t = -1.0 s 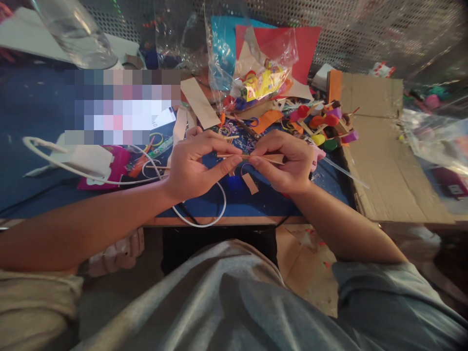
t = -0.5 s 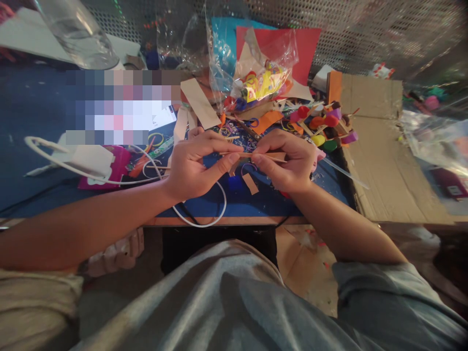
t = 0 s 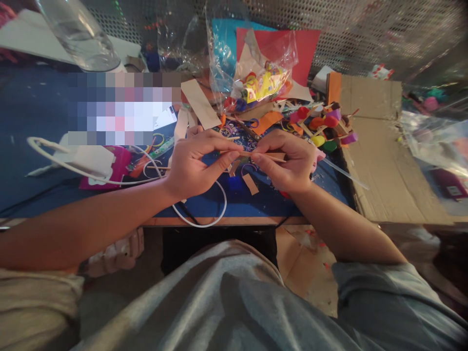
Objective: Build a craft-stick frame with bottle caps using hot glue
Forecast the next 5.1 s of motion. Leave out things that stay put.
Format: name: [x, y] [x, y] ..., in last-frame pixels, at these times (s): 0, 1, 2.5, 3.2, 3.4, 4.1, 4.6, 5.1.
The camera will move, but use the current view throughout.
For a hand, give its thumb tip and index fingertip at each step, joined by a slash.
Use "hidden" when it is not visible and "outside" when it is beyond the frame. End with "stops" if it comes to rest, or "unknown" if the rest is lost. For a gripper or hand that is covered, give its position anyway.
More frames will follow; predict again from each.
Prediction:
left hand: [241, 155]/[241, 153] [243, 160]/[239, 158] [241, 157]/[244, 152] [242, 160]/[240, 161] [240, 154]/[235, 157] [243, 166]/[240, 167] [243, 170]/[240, 174] [243, 170]/[238, 177]
right hand: [250, 156]/[253, 159] [243, 165]/[249, 163] [248, 156]/[250, 157] [243, 163]/[244, 162] [241, 166]/[245, 151] [244, 167]/[250, 167] stops

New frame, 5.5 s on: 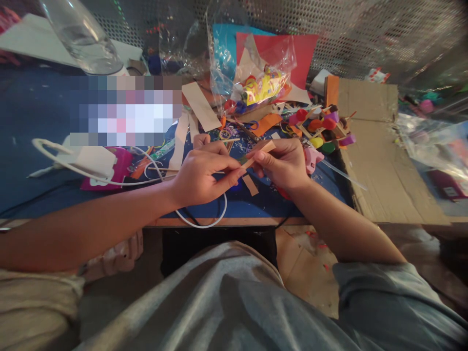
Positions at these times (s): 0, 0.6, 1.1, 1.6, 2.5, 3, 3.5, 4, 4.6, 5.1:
tan cardboard strip: [247, 164] [248, 161] [249, 159] [257, 148] [260, 143] [267, 132] [253, 145] [249, 147] [250, 148] [247, 164]
craft-stick frame with green and blue bottle caps: [233, 169] [233, 169] [233, 169] [233, 169] [233, 169] [233, 169] [231, 164] [228, 161] [230, 158] [229, 162]
left hand: [243, 170]/[237, 179] [243, 170]/[238, 179] [244, 168]/[235, 178] [242, 165]/[234, 176] [239, 161]/[223, 176] [229, 147]/[224, 161] [224, 154]/[225, 147] [233, 148]/[230, 149] [236, 145]/[234, 142] [241, 151]/[237, 149]
right hand: [251, 155]/[247, 160] [260, 142]/[253, 152] [256, 150]/[253, 160] [259, 154]/[252, 149] [280, 123]/[276, 136] [268, 131]/[267, 135] [251, 143]/[259, 128] [249, 152]/[253, 146] [250, 153]/[262, 145] [249, 172]/[249, 162]

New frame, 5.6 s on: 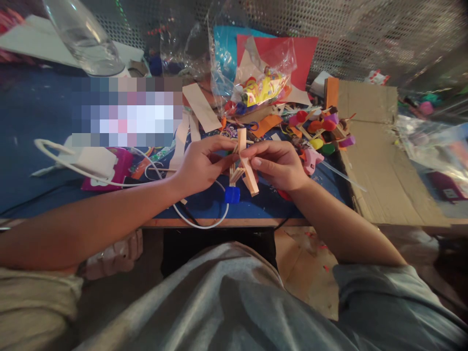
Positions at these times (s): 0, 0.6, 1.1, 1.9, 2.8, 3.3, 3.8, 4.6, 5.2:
tan cardboard strip: [245, 161] [244, 156] [240, 158] [237, 158] [249, 158] [261, 158] [261, 163] [242, 160] [237, 159]
left hand: [245, 159]/[244, 154] [248, 168]/[243, 149] [248, 167]/[244, 148] [242, 152]/[241, 152] [245, 160]/[245, 153] [242, 160]/[243, 150] [242, 156]/[242, 150] [239, 158]/[245, 151] [237, 153]/[242, 152]
right hand: [248, 164]/[241, 156] [243, 163]/[237, 151] [240, 164]/[235, 155] [239, 168]/[229, 163] [245, 159]/[257, 153] [261, 155]/[268, 149] [259, 166]/[270, 155] [244, 162]/[236, 156] [237, 174]/[232, 161]

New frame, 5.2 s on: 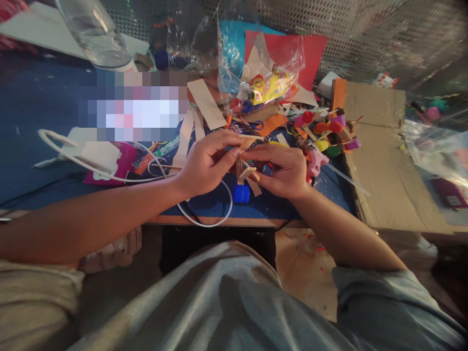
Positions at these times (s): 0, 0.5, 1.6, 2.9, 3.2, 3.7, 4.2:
tan cardboard strip: [244, 158] [242, 160] [240, 159] [243, 161] [245, 159] [254, 168] [256, 161]
left hand: [244, 151]/[248, 151] [248, 154]/[248, 153] [248, 151]/[246, 152] [248, 159]/[251, 155] [246, 160]/[254, 152] [251, 169]/[259, 160] [251, 163]/[255, 159]
right hand: [242, 172]/[237, 159] [242, 171]/[237, 167] [243, 179]/[237, 176] [242, 186]/[235, 184] [245, 167]/[250, 176] [236, 183]/[246, 175] [236, 175]/[246, 166]

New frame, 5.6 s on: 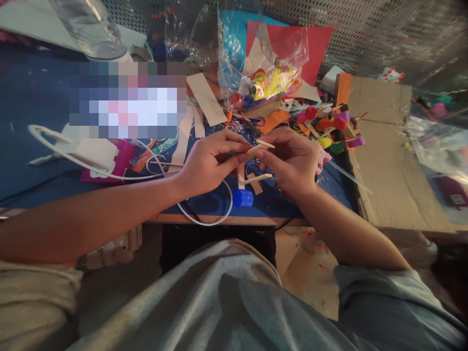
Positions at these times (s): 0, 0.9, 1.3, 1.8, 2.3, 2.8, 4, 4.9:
tan cardboard strip: [254, 155] [269, 141] [268, 140] [262, 151] [257, 154] [251, 159] stops
craft-stick frame with green and blue bottle caps: [241, 172] [249, 156] [248, 156] [244, 158] [242, 158] [238, 163] stops
left hand: [254, 158]/[254, 154] [254, 144]/[252, 156] [258, 153]/[248, 159] [262, 169]/[250, 167] [259, 174]/[245, 170] [254, 157]/[239, 174] [254, 154]/[235, 174] [249, 152]/[237, 172]
right hand: [252, 154]/[258, 144] [274, 147]/[283, 137] [273, 147]/[282, 140] [263, 157]/[269, 152] [259, 162]/[264, 160] [253, 169]/[256, 168] [249, 170]/[256, 162] [252, 168]/[259, 161]

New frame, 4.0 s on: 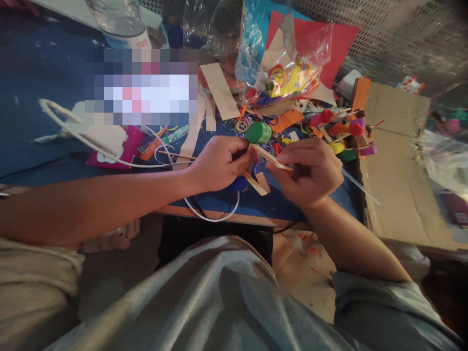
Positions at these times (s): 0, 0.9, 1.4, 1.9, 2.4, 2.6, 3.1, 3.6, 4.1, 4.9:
tan cardboard strip: [268, 156] [268, 154] [267, 154] [267, 154] [271, 149] [272, 147] [275, 146] [259, 151] [257, 151] [273, 148]
left hand: [270, 152]/[246, 171] [264, 150]/[248, 169] [269, 153]/[247, 169] [261, 150]/[250, 167] [270, 162]/[252, 174] [256, 167]/[250, 178] [262, 152]/[249, 169] [242, 155]/[260, 146] [242, 157]/[251, 153] [233, 148]/[250, 138]
right hand: [264, 168]/[274, 161] [268, 166]/[277, 160] [271, 163]/[277, 164] [267, 164]/[274, 164] [277, 157]/[284, 151] [279, 154]/[284, 145] [283, 153]/[287, 140] [259, 150]/[262, 147] [257, 150]/[265, 134] [297, 128]/[297, 115]

